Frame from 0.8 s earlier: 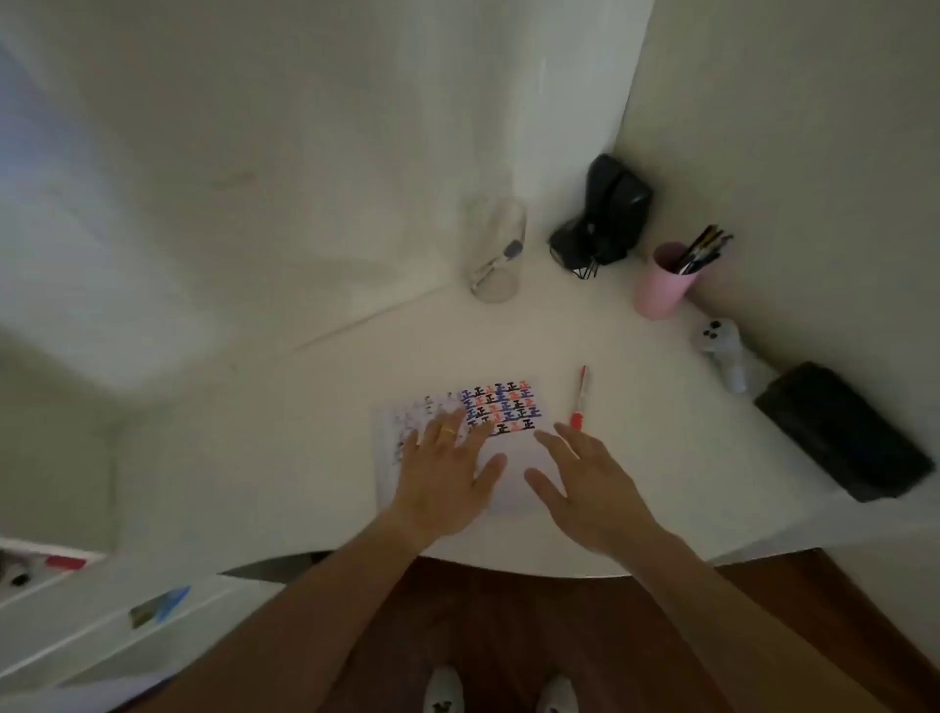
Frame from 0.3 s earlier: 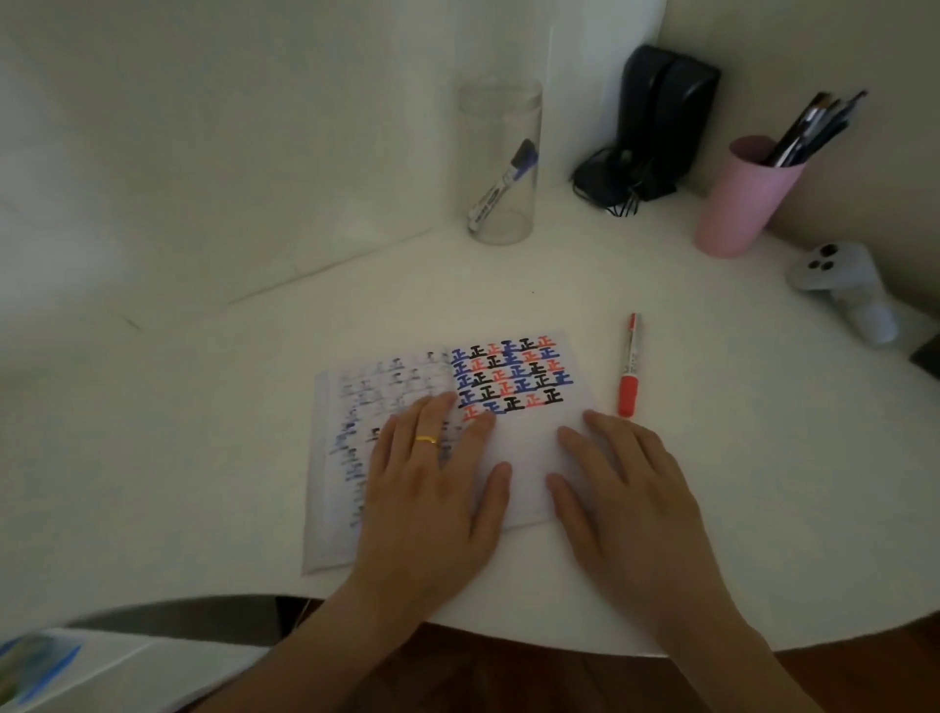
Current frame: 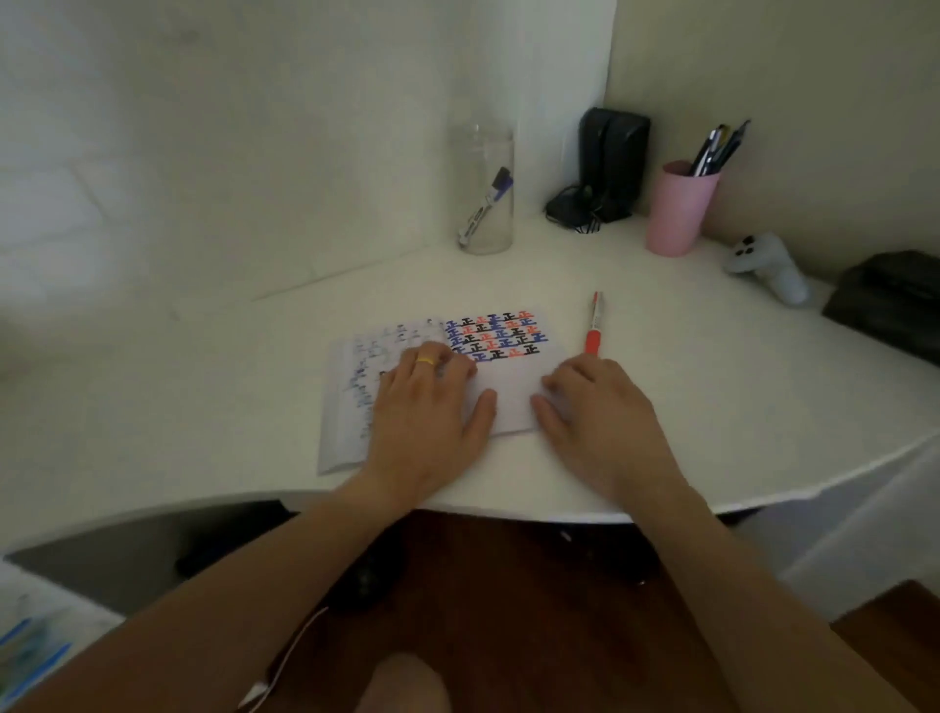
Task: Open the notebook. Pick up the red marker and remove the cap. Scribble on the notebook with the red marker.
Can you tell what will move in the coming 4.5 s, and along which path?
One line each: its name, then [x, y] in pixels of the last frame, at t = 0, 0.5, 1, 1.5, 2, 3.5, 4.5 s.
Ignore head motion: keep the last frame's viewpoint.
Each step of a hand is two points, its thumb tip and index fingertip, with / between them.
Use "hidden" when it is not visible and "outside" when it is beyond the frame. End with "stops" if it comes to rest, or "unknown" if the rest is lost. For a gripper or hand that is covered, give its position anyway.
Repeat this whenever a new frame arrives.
red marker: [595, 318] [595, 318] [595, 318] [588, 326] [546, 284] [595, 305] [597, 314]
red marker cap: [592, 343] [592, 343] [592, 343] [592, 352] [493, 300] [469, 322] [471, 323]
left hand: [485, 397]/[466, 377] [489, 418]/[471, 382] [498, 354]/[486, 328] [499, 335]/[486, 313] [514, 313]/[502, 300] [482, 324]/[475, 318] [486, 323]/[479, 316]
right hand: [541, 403]/[553, 398] [550, 403]/[560, 407] [570, 317]/[591, 319] [571, 320]/[607, 343] [516, 296]/[512, 289] [561, 316]/[556, 311] [564, 327]/[559, 331]

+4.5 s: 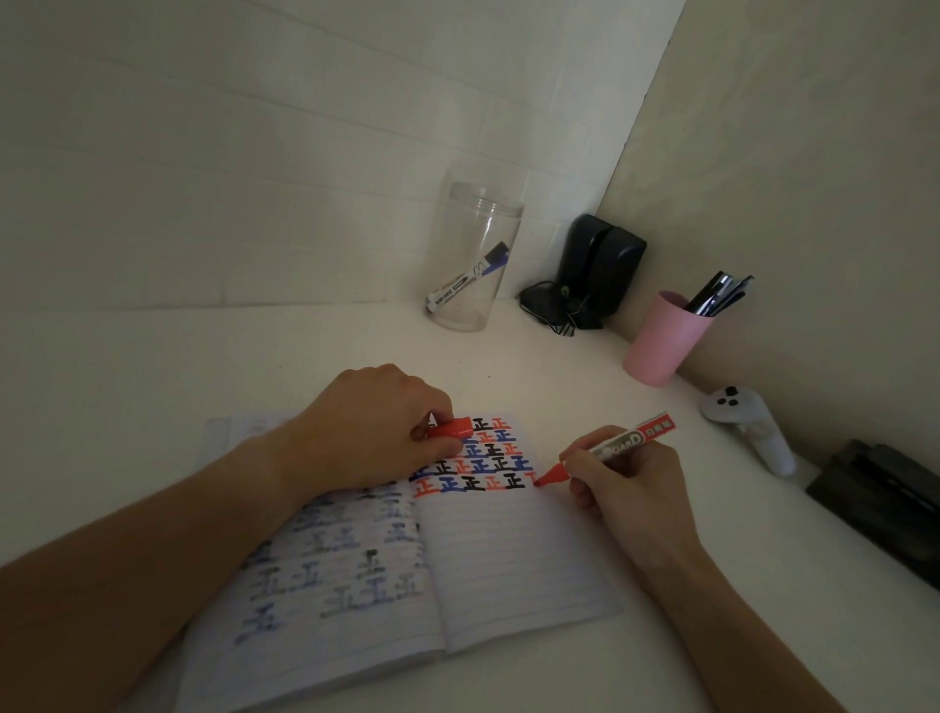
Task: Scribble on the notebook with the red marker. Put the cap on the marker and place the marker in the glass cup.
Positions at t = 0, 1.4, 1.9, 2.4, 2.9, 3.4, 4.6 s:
red marker: [608, 450] [614, 446] [584, 375] [549, 389] [530, 384] [530, 375] [507, 194]
red marker cap: [451, 429] [449, 430] [452, 425] [447, 399] [463, 393] [469, 396] [479, 226]
left hand: [473, 434]/[458, 417] [472, 438]/[459, 423] [462, 429]/[452, 419] [459, 405]/[447, 403] [474, 390]/[457, 409] [471, 388]/[445, 426] [414, 342]/[392, 346]
right hand: [569, 460]/[564, 465] [572, 458]/[571, 465] [542, 382]/[542, 374] [535, 380]/[518, 375] [517, 378]/[508, 373] [512, 373]/[542, 337] [529, 166]/[527, 152]

